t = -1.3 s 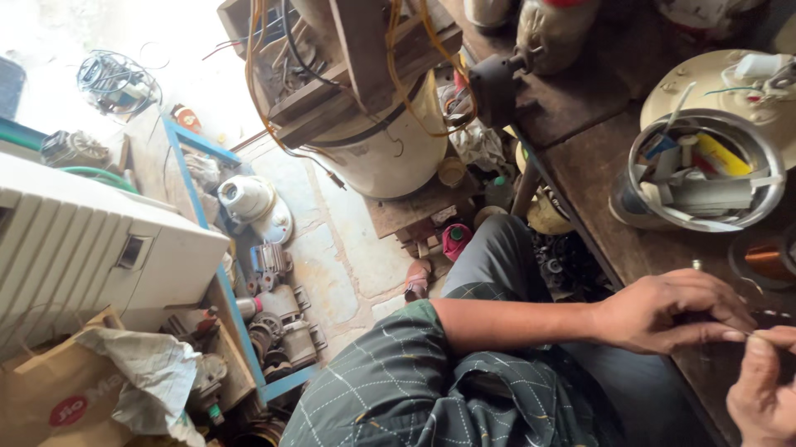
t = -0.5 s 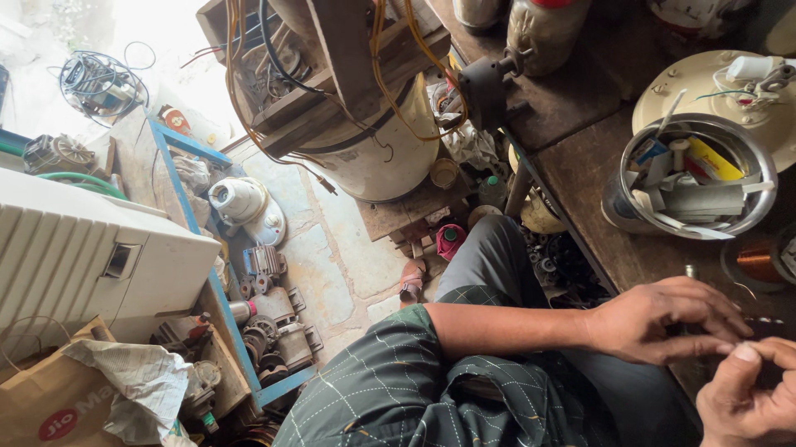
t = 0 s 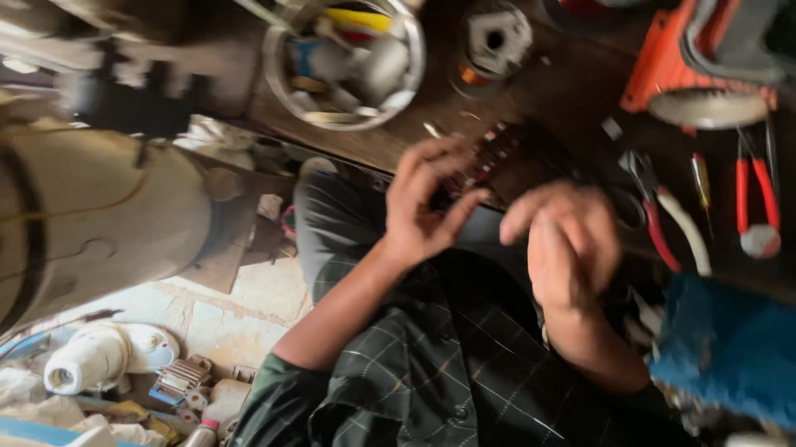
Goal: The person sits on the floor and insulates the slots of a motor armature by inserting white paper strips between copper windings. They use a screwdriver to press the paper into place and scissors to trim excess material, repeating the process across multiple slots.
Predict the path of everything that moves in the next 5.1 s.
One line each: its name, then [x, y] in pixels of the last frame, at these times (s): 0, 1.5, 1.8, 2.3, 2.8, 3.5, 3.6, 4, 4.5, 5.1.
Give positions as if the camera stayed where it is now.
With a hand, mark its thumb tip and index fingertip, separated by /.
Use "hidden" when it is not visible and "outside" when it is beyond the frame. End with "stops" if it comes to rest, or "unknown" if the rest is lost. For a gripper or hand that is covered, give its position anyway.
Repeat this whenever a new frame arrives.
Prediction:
copper-wound motor armature with shaft: [479, 164] [443, 180] [447, 177] [453, 173] [455, 175] [491, 158] [497, 155] [507, 154] [512, 157] [510, 162]
small white insulating paper strip: hidden hidden hidden hidden hidden hidden [546, 157] [567, 153] [563, 157] [561, 158]
left hand: [486, 193]/[466, 157] [421, 222]/[405, 181] [425, 219]/[409, 178] [436, 214]/[417, 172] [440, 214]/[421, 172] [499, 181]/[481, 142] [507, 179]/[489, 136] [526, 183]/[510, 129] [528, 176]/[518, 132] [532, 179]/[515, 137]
right hand: [548, 216]/[558, 201] [635, 422]/[676, 432] [629, 416]/[668, 422] [622, 416]/[664, 417] [615, 415]/[660, 413] [549, 170]/[561, 161] [556, 157]/[571, 150] [566, 156]/[582, 144] [555, 158]/[572, 151] [555, 161]/[567, 149]

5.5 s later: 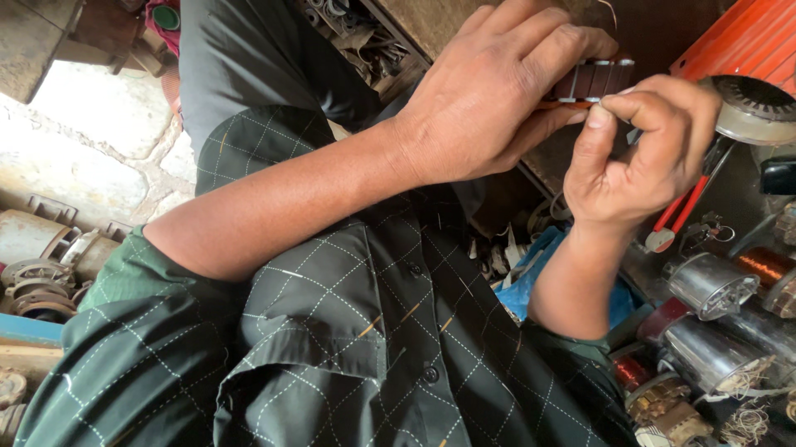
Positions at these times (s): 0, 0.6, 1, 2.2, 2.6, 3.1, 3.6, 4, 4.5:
copper-wound motor armature with shaft: [566, 81] [558, 78] [564, 81] [567, 92] [569, 91] [572, 87] [576, 93] stops
small white insulating paper strip: [601, 103] [599, 98] [616, 102] [602, 112] [593, 111] [599, 110] [596, 111] [586, 125] [567, 117]
left hand: [579, 121]/[606, 41] [575, 113]/[594, 39] [577, 112]/[598, 43] [577, 128]/[601, 57] [569, 123]/[598, 61] [573, 122]/[603, 52] [569, 123]/[595, 67] [553, 160]/[595, 67] [564, 136]/[589, 62]
right hand: [598, 101]/[617, 96] [602, 96]/[624, 94] [615, 102]/[634, 89] [604, 116]/[622, 108] [612, 134]/[605, 116] [604, 114]/[610, 112] [602, 116]/[600, 112] [610, 151]/[637, 129] [557, 136]/[572, 123]

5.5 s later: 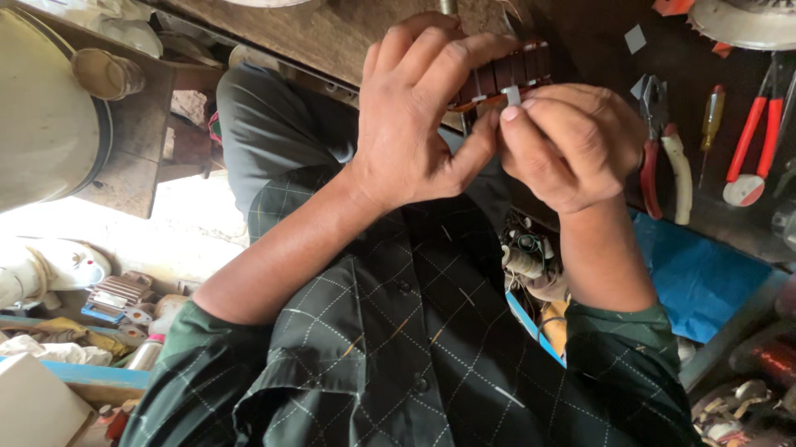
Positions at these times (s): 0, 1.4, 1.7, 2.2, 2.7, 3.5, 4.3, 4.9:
copper-wound motor armature with shaft: [488, 75] [481, 82] [482, 80] [476, 79] [481, 79] [482, 74] [456, 92] [448, 73]
small white insulating paper strip: [512, 97] [502, 102] [504, 104] [496, 103] [498, 103] [501, 97] hidden hidden
left hand: [493, 121]/[502, 40] [488, 137]/[499, 48] [491, 138]/[492, 48] [452, 115]/[479, 53] [455, 113]/[485, 45] [465, 128]/[487, 48] [482, 104]/[472, 51] [474, 106]/[463, 24]
right hand: [518, 97]/[509, 105] [512, 104]/[523, 100] [550, 131]/[569, 121] [500, 128]/[499, 155] [468, 139]/[463, 144] [508, 119]/[521, 120] [457, 125]/[457, 128] [400, 96]/[402, 88]

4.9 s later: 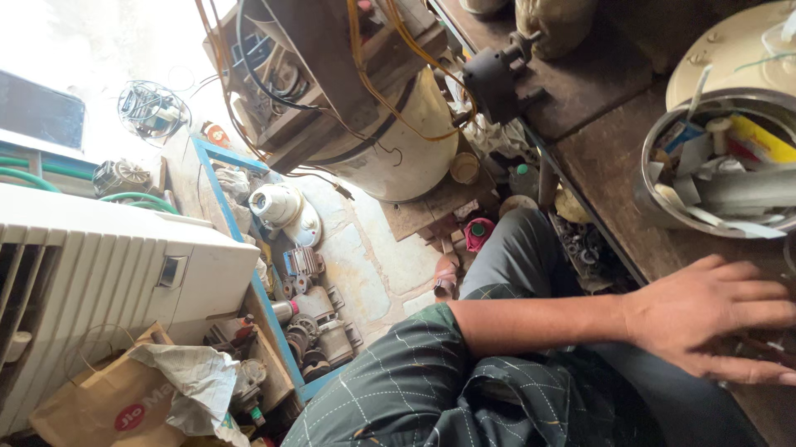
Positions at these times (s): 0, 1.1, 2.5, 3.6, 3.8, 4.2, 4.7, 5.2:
copper-wound motor armature with shaft: [761, 343] outside [776, 380] [758, 383] stops
small white insulating paper strip: hidden outside [757, 399] [751, 402] [752, 402] [750, 399] [755, 406] [758, 401]
left hand: [774, 381]/outside outside [760, 431]/[780, 360] [749, 430]/[770, 366] [751, 431]/[769, 363] [754, 429]/[773, 363] [756, 418]/[775, 367] [761, 416]/[773, 361]
right hand: [691, 326]/[697, 322] outside outside outside outside outside outside outside

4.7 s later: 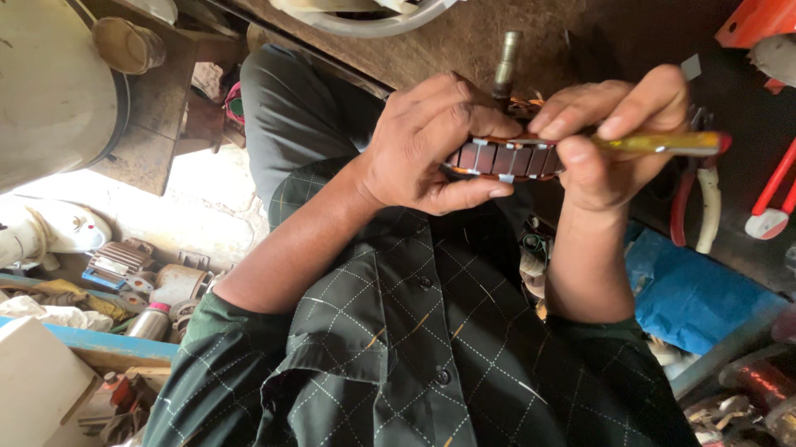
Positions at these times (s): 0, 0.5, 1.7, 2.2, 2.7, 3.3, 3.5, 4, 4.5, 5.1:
copper-wound motor armature with shaft: [501, 154] [501, 149] [514, 152] [510, 154] [504, 162] [505, 169] [502, 159] [504, 114] [513, 100] [536, 148]
small white insulating paper strip: [506, 179] [506, 173] [516, 180] [514, 183] [508, 188] [511, 194] hidden hidden hidden hidden
yellow screwdriver with red cap: [641, 144] [643, 142] [660, 137] [658, 135] [646, 146] [645, 161] [645, 142] [639, 95] [635, 59] [637, 101]
left hand: [512, 187]/[508, 125] [513, 185]/[504, 121] [523, 191]/[510, 129] [520, 193]/[510, 129] [514, 197]/[505, 134] [517, 200]/[507, 141] [508, 191]/[499, 135] [502, 149]/[508, 93] [516, 136]/[505, 82] [545, 187]/[555, 53]
right hand: [569, 136]/[621, 114] [574, 130]/[623, 111] [588, 141]/[631, 115] [587, 142]/[631, 117] [578, 146]/[621, 121] [570, 154]/[619, 134] [575, 134]/[608, 123] [578, 68]/[567, 74] [598, 51]/[606, 49] [683, 62]/[630, 70]

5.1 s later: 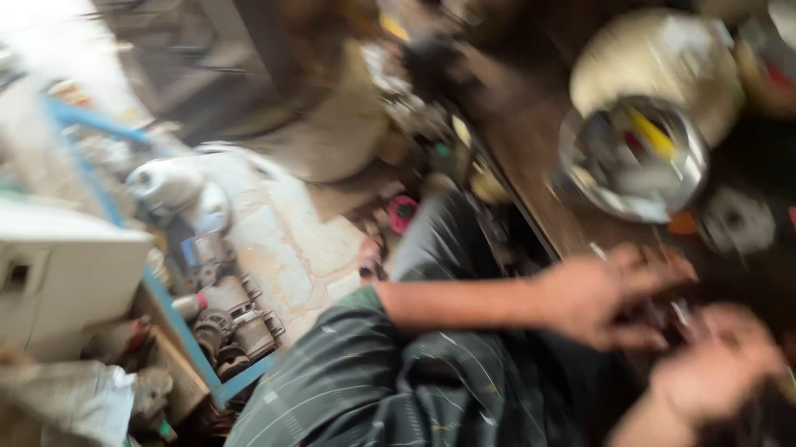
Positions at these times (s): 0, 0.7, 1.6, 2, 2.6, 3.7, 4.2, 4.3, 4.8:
copper-wound motor armature with shaft: [665, 317] [639, 311] [637, 315] [654, 321] [666, 318] [668, 313] [671, 317] [671, 318] [655, 307]
small white insulating paper strip: hidden [662, 336] [656, 344] [669, 337] [696, 321] [680, 325] [682, 329] [681, 329] [686, 313]
yellow screwdriver with red cap: [725, 351] [727, 384] [732, 385] [747, 382] outside [756, 403] [749, 406] [746, 406] [784, 389]
left hand: [660, 349]/[698, 268] [621, 378]/[663, 273] [613, 382]/[662, 280] [634, 381]/[666, 280] [666, 373]/[649, 272] [672, 375]/[650, 266] [671, 374]/[652, 270] [671, 375]/[651, 271] [663, 372]/[647, 259]
right hand: [765, 341]/[722, 329] [688, 361]/[715, 362] [668, 357]/[698, 366] [706, 363]/[727, 360] [769, 377]/outside [705, 345]/[741, 366] [702, 347]/[728, 364] [698, 344]/[723, 362] [729, 366]/[737, 359]

